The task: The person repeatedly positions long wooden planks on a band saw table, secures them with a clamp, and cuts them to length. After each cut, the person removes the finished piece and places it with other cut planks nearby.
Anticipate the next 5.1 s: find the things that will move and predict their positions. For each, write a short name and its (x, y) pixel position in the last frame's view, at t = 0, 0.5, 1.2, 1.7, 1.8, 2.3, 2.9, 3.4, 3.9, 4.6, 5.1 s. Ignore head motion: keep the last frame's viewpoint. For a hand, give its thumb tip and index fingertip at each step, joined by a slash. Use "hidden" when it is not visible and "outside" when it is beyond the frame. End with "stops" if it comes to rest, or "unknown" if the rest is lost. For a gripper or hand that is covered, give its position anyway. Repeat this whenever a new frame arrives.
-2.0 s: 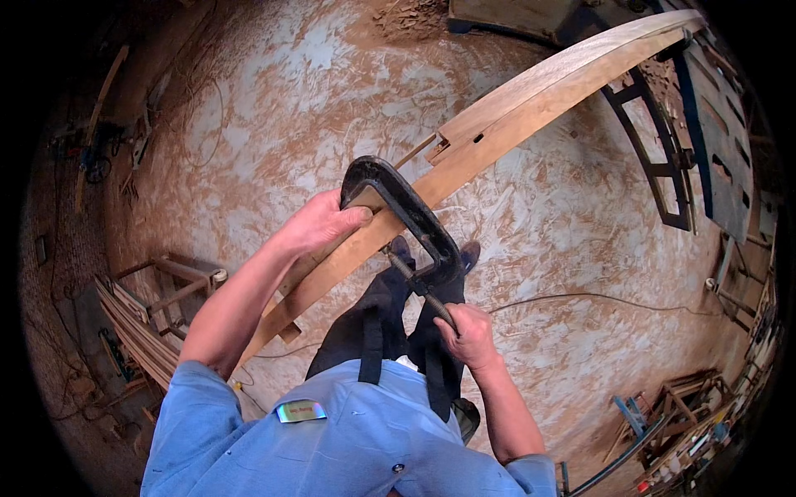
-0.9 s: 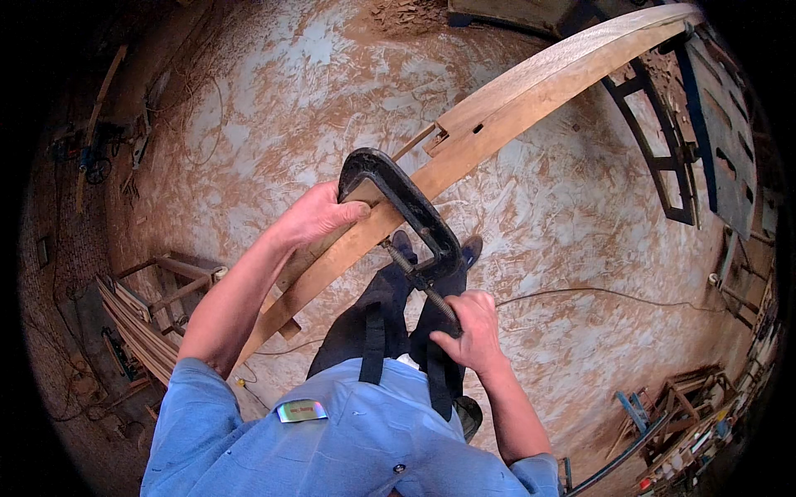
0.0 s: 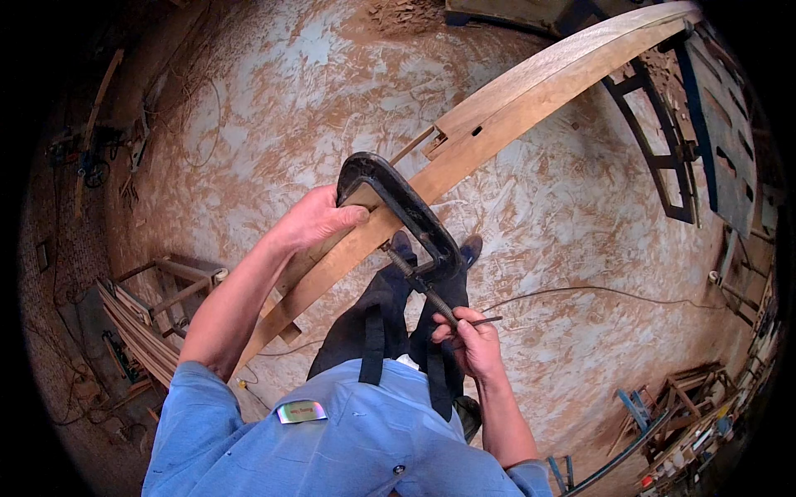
black C-clamp: (405, 206) (407, 205) (408, 204) (408, 204) (408, 205) (410, 204) (409, 201) (408, 202) (412, 218) (448, 212) (448, 212)
left hand: (370, 215)/(369, 210) (366, 215)/(366, 211) (369, 216)/(367, 208) (369, 215)/(364, 210) (370, 214)/(364, 209) (365, 209)/(365, 207) (367, 208)/(364, 210) (368, 212)/(365, 208) (344, 213)/(347, 206) (313, 161)/(312, 162) outside
right hand: (461, 320)/(451, 310) (455, 324)/(445, 314) (451, 328)/(447, 317) (455, 329)/(447, 313) (460, 327)/(449, 312) (478, 304)/(446, 317) (458, 329)/(469, 306) (458, 327)/(446, 324) (452, 315)/(429, 334) (511, 310)/(486, 311) (671, 357)/(662, 350)

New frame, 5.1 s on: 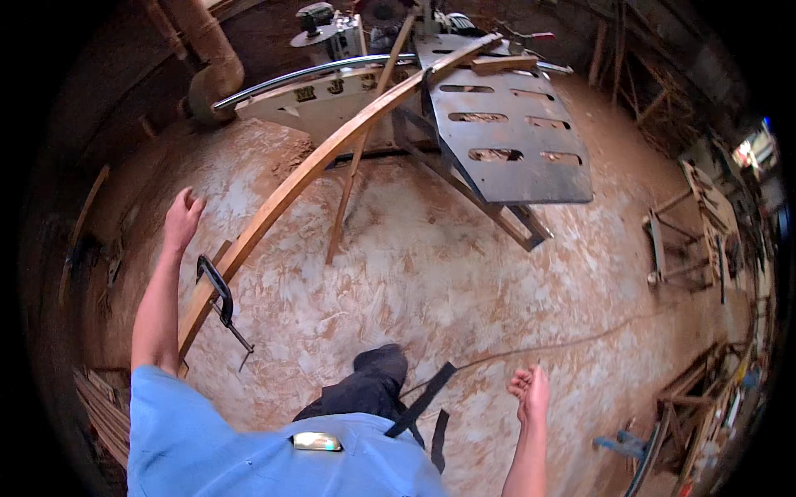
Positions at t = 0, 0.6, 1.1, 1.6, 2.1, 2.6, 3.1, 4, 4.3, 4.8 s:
curved wooden plank with tenon ends: (361, 139) (361, 139) (361, 139) (361, 139) (361, 139) (361, 139) (352, 127) (403, 68) (421, 60) (427, 88)
slotted metal sliding table with wooden jig: (500, 124) (500, 124) (500, 124) (500, 124) (475, 130) (469, 146) stops
left hand: (200, 203)/(191, 194) (421, 238)/(419, 228) (567, 207)/(563, 197) (609, 189)/(603, 181) (573, 122)/(564, 118) (423, 49)/(409, 47) (389, 52)/(381, 52) (464, 11)/(460, 9) (467, 29)/(455, 16) (444, 49)/(435, 42)
right hand: (539, 365)/(529, 364) (606, 356)/(600, 357) (636, 330)/(631, 337) (658, 252)/(656, 256) (636, 172)/(634, 176) (594, 103)/(593, 107) (579, 70)/(579, 73) (470, 4)/outside (488, 11)/(485, 6) (495, 21)/(486, 13)

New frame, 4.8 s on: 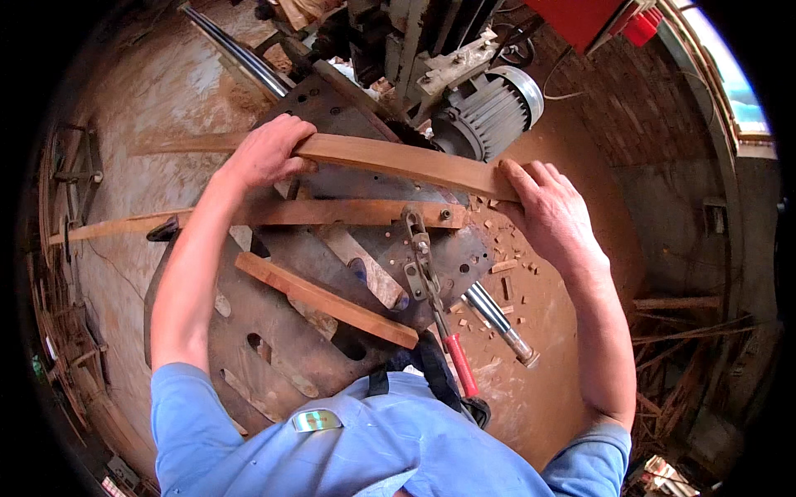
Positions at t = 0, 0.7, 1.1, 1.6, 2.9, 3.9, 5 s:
curved wooden plank with tenon ends: (354, 152) (350, 183) (381, 218) (248, 213) (329, 254) (331, 258) (404, 258)
slotted metal sliding table with wooden jig: (317, 261) (315, 255) (329, 268) (318, 267) (318, 267) (318, 267) (360, 301)
left hand: (305, 162)/(311, 132) (319, 188)/(325, 156) (351, 215)/(355, 178) (360, 205)/(359, 207) (407, 274)/(412, 225) (398, 271)/(409, 227) (386, 263)/(403, 225)
right hand: (508, 204)/(516, 168) (442, 297)/(420, 307) (460, 321)/(445, 331) (540, 243)/(541, 232) (521, 242)/(518, 239) outside/(609, 2) (448, 328)/(432, 330)

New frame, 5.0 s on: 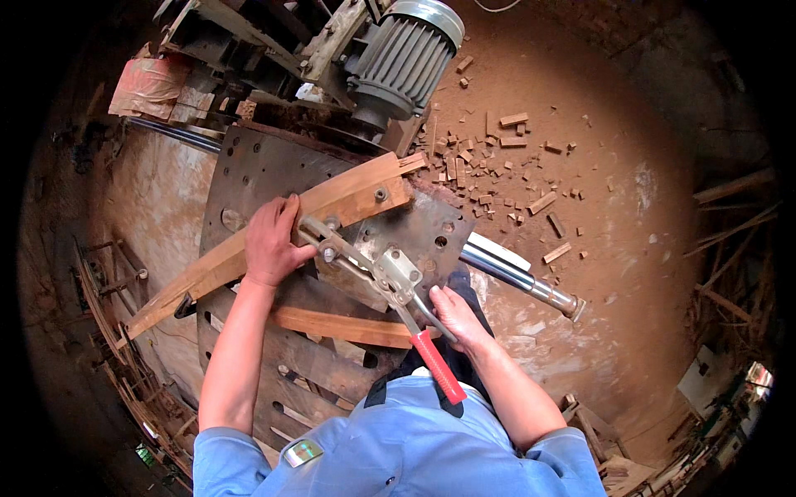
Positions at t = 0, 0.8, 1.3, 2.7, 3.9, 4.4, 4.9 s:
curved wooden plank with tenon ends: (267, 226) (266, 227) (258, 234) (245, 241) (43, 320) (128, 453) outside
slotted metal sliding table with wooden jig: (326, 286) (324, 282) (323, 274) (333, 267) (318, 300) stops
left hand: (313, 239)/(297, 197) (317, 240)/(294, 198) (311, 236)/(296, 196) (323, 235)/(300, 194) (43, 304)/(38, 286) unknown
right hand: (429, 287)/(419, 295) (427, 285)/(417, 295) (428, 278)/(421, 294) (442, 276)/(427, 296) (369, 287)/(328, 253) (167, 400)/(189, 385) (172, 455)/(175, 470)

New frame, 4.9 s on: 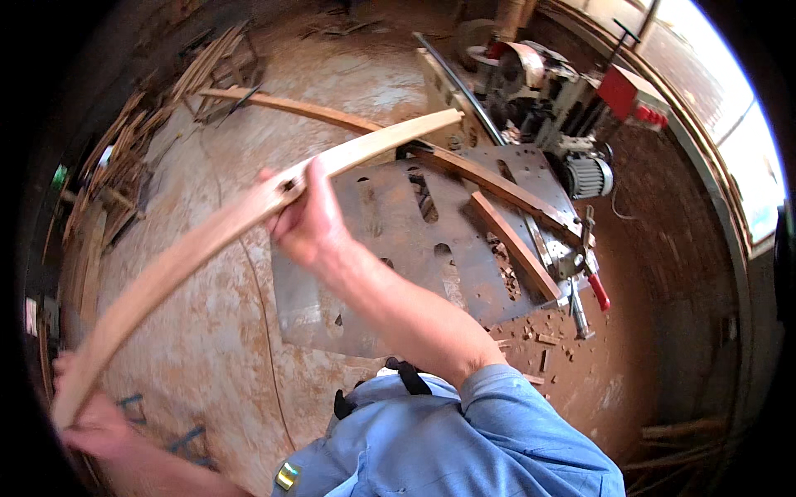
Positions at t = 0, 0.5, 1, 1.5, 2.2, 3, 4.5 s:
curved wooden plank with tenon ends: (255, 205) (417, 236) (520, 169) (552, 191) (506, 200) (454, 171) (511, 186)
right hand: (325, 162)/(273, 170) (650, 213)/(628, 201) (707, 325)/(700, 318) (711, 305)/(704, 303) (664, 300)/(657, 302) (619, 272)/(617, 271) (605, 280)/(598, 281)

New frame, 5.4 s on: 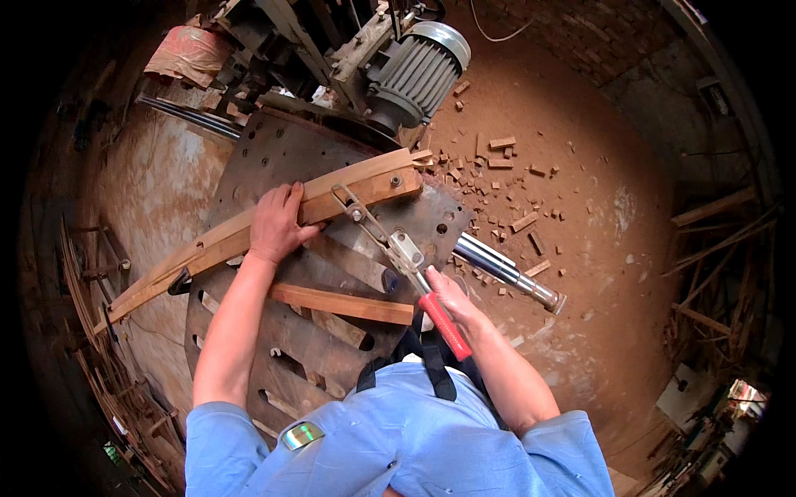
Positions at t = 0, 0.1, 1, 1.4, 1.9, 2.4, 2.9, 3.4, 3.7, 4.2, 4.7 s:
curved wooden plank with tenon ends: (255, 217) (255, 216) (254, 216) (254, 220) (262, 216) (243, 209) (243, 277) (242, 282) (172, 299) (181, 440) (155, 460)
slotted metal sliding table with wooden jig: (321, 271) (320, 269) (314, 259) (325, 261) (316, 287) stops
left hand: (312, 226)/(300, 184) (310, 225)/(299, 185) (311, 224)/(300, 185) (316, 227)/(303, 184) (321, 214)/(307, 187) (263, 235)/(239, 203) (382, 363)/(368, 337) (300, 334)/(321, 329) (269, 396)/(266, 377) (220, 469)/(220, 458) (178, 494)/(171, 474)
right hand: (427, 264)/(414, 281) (429, 263)/(414, 280) (425, 263)/(408, 277) (431, 267)/(418, 282) (450, 279)/(446, 284) (513, 121)/(456, 133) (412, 372)/(428, 372) (489, 417)/(492, 400) (460, 417)/(456, 392) (328, 473)/(330, 457) (237, 475)/(238, 465)

